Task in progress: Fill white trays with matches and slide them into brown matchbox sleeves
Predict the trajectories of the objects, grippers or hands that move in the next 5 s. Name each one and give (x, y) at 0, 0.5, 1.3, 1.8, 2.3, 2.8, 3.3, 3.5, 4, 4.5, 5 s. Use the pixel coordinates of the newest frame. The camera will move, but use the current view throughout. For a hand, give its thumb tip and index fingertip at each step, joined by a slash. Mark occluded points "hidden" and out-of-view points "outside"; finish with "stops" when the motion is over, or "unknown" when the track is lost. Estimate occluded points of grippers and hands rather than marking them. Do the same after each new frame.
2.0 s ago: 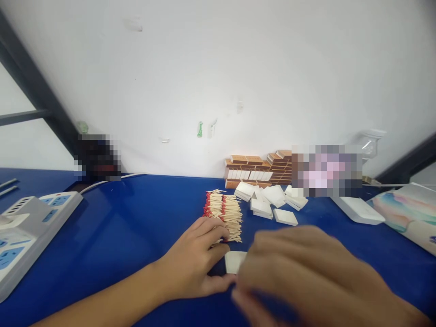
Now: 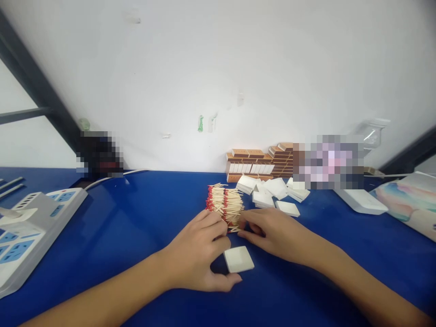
white matchbox tray: (238, 260) (238, 249) (238, 249) (237, 245) stops
red-tipped match: (233, 228) (238, 227) (237, 250) (237, 246) (236, 244) hidden hidden hidden hidden hidden hidden
red-tipped match: hidden hidden hidden (238, 221) (242, 211) (235, 240) (235, 242) (235, 242) (236, 244) hidden hidden
left hand: (241, 277)/(225, 252) (237, 262)/(228, 242) (238, 262)/(230, 242) (238, 257)/(229, 239) (237, 255)/(228, 237) (236, 256)/(231, 237) (237, 256)/(228, 240) (237, 256)/(229, 239) (237, 256)/(230, 239) (237, 255)/(231, 237) (238, 255)/(232, 236)
right hand: (243, 231)/(251, 235) (253, 229)/(256, 233) (245, 230)/(254, 233) (252, 224)/(255, 227) (253, 216)/(256, 218) (247, 239)/(252, 243) (244, 245)/(248, 248) (243, 246)/(246, 248) (238, 244)/(246, 248) (251, 235)/(255, 241) (246, 237)/(251, 244)

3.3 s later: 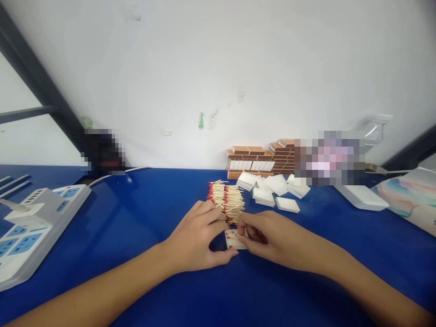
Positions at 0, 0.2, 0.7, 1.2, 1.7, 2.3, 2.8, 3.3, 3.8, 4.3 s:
left hand: (236, 250)/(229, 234) (237, 249)/(229, 234) (237, 249)/(230, 233) (237, 249)/(231, 231) (237, 248)/(232, 230) (238, 249)/(230, 231) (238, 260)/(231, 240) (238, 259)/(231, 239) (238, 253)/(227, 236) (236, 252)/(228, 235)
right hand: (244, 239)/(247, 242) (243, 240)/(246, 242) (238, 238)/(245, 242) (250, 230)/(254, 235) (246, 231)/(251, 238) (250, 225)/(254, 230) (243, 230)/(252, 232) (244, 227)/(252, 232) (247, 218)/(254, 224) (247, 216)/(253, 222)

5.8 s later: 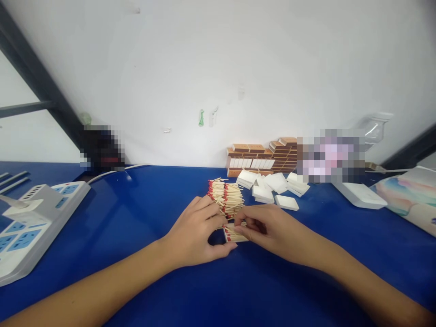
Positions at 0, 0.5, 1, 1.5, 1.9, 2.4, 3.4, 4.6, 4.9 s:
white matchbox tray: (235, 233) (235, 234) (240, 251) (239, 244) (236, 231) (232, 223) (236, 232) (239, 246) (236, 236)
red-tipped match: hidden hidden hidden hidden (240, 212) (240, 207) (234, 230) hidden hidden
left hand: (236, 243)/(229, 227) (237, 243)/(229, 229) (240, 264)/(233, 242) (238, 255)/(231, 237) (236, 241)/(230, 225) (233, 232)/(223, 219) (236, 240)/(231, 225) (238, 258)/(229, 240) (238, 248)/(230, 230)
right hand: (238, 227)/(242, 233) (234, 233)/(241, 239) (242, 228)/(248, 230) (243, 226)/(251, 232) (249, 214)/(254, 217) (249, 208)/(254, 213) (240, 231)/(244, 235) (247, 223)/(255, 229) (247, 221)/(255, 227)

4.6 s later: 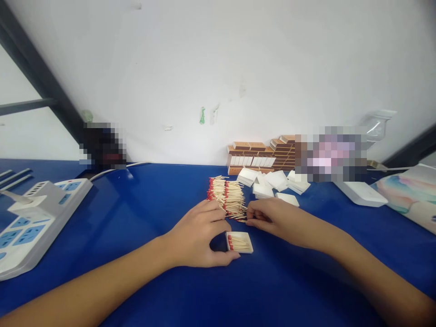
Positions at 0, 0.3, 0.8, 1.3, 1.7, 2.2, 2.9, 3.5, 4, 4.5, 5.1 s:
white matchbox tray: (239, 243) (236, 232) (237, 233) (237, 235) (237, 233) (236, 233) (239, 238) (236, 234) stops
red-tipped match: hidden hidden hidden (241, 214) (244, 208) (235, 232) hidden hidden hidden hidden hidden
red-tipped match: hidden hidden hidden hidden hidden hidden (237, 219) (242, 219) (236, 229) (237, 233) (235, 235)
left hand: (239, 254)/(229, 236) (238, 244)/(230, 226) (237, 244)/(230, 228) (238, 246)/(229, 229) (238, 245)/(229, 228) (238, 243)/(228, 230) (240, 251)/(230, 232) (238, 246)/(229, 229) (238, 244)/(231, 227) (238, 245)/(230, 228) (239, 246)/(230, 231)
right hand: (247, 220)/(255, 226) (247, 218)/(256, 224) (248, 210)/(253, 217) (251, 212)/(256, 218) (255, 211)/(261, 217) (241, 233)/(252, 240) (249, 220)/(248, 223) (253, 220)/(260, 225) (245, 232)/(252, 237) (253, 234)/(257, 240) (238, 237)/(250, 243)

